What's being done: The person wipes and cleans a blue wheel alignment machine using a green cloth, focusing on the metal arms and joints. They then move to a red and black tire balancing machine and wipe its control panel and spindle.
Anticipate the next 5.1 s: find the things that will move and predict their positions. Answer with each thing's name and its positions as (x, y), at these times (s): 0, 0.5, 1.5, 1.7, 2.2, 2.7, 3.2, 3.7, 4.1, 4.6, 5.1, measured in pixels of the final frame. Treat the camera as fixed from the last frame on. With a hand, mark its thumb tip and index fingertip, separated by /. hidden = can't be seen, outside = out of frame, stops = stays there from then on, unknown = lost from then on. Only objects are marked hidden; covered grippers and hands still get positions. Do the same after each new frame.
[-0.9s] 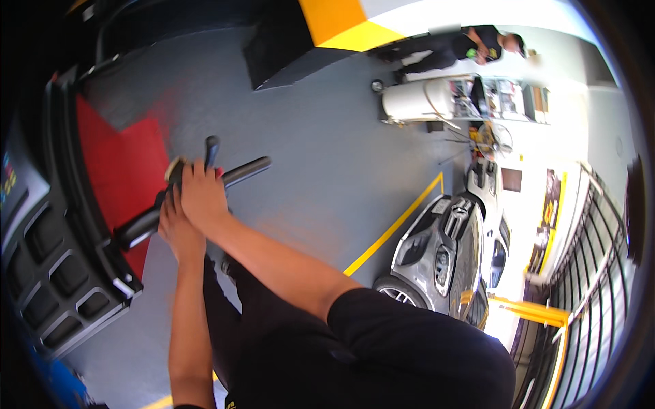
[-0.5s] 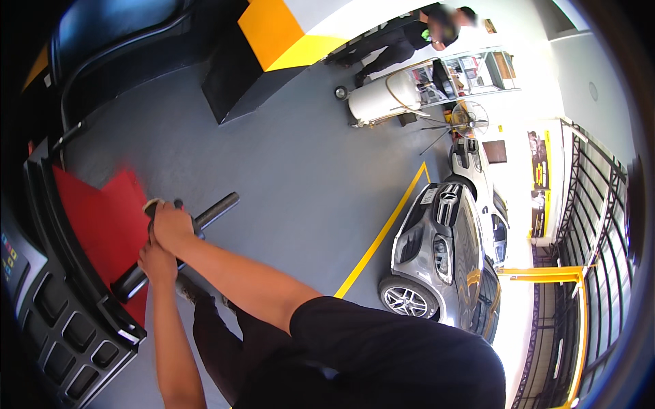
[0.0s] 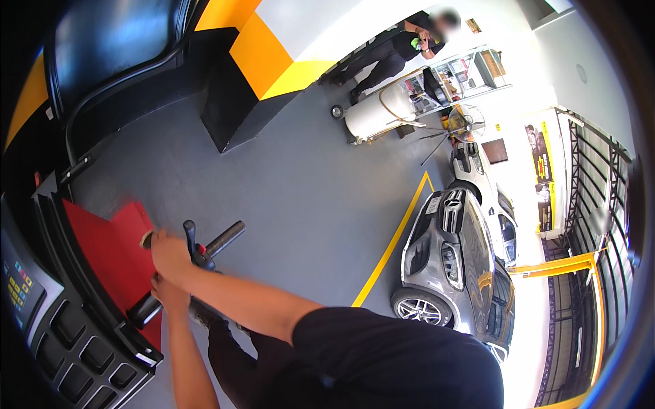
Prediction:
black and yellow cleaning sponge: (148, 240) (163, 241) (161, 225) (158, 223) (145, 238) (170, 277) (197, 296) hidden hidden hidden hidden
black quick-release wing nut: (198, 256) (184, 254) (195, 270) (190, 264) (186, 265) (184, 267) (193, 265) (186, 264) (185, 274) stops
left hand: (184, 275)/(168, 263) (174, 262)/(167, 253) (204, 283)/(193, 278) (191, 274)/(189, 274) (188, 279)/(185, 292) (187, 281)/(185, 295) (203, 291)/(203, 297) (189, 291)/(186, 299) (191, 298)/(187, 303) (183, 294)/(191, 296) (192, 293)/(196, 295)
right hand: (162, 254)/(165, 244) (176, 255)/(180, 243) (165, 225)/(170, 226) (158, 228)/(166, 225) (152, 236)/(143, 236) (170, 263)/(163, 276) (191, 288)/(188, 294) (180, 293)/(175, 292) (167, 292)/(169, 300) (169, 295)/(168, 300) (175, 292)/(175, 297)

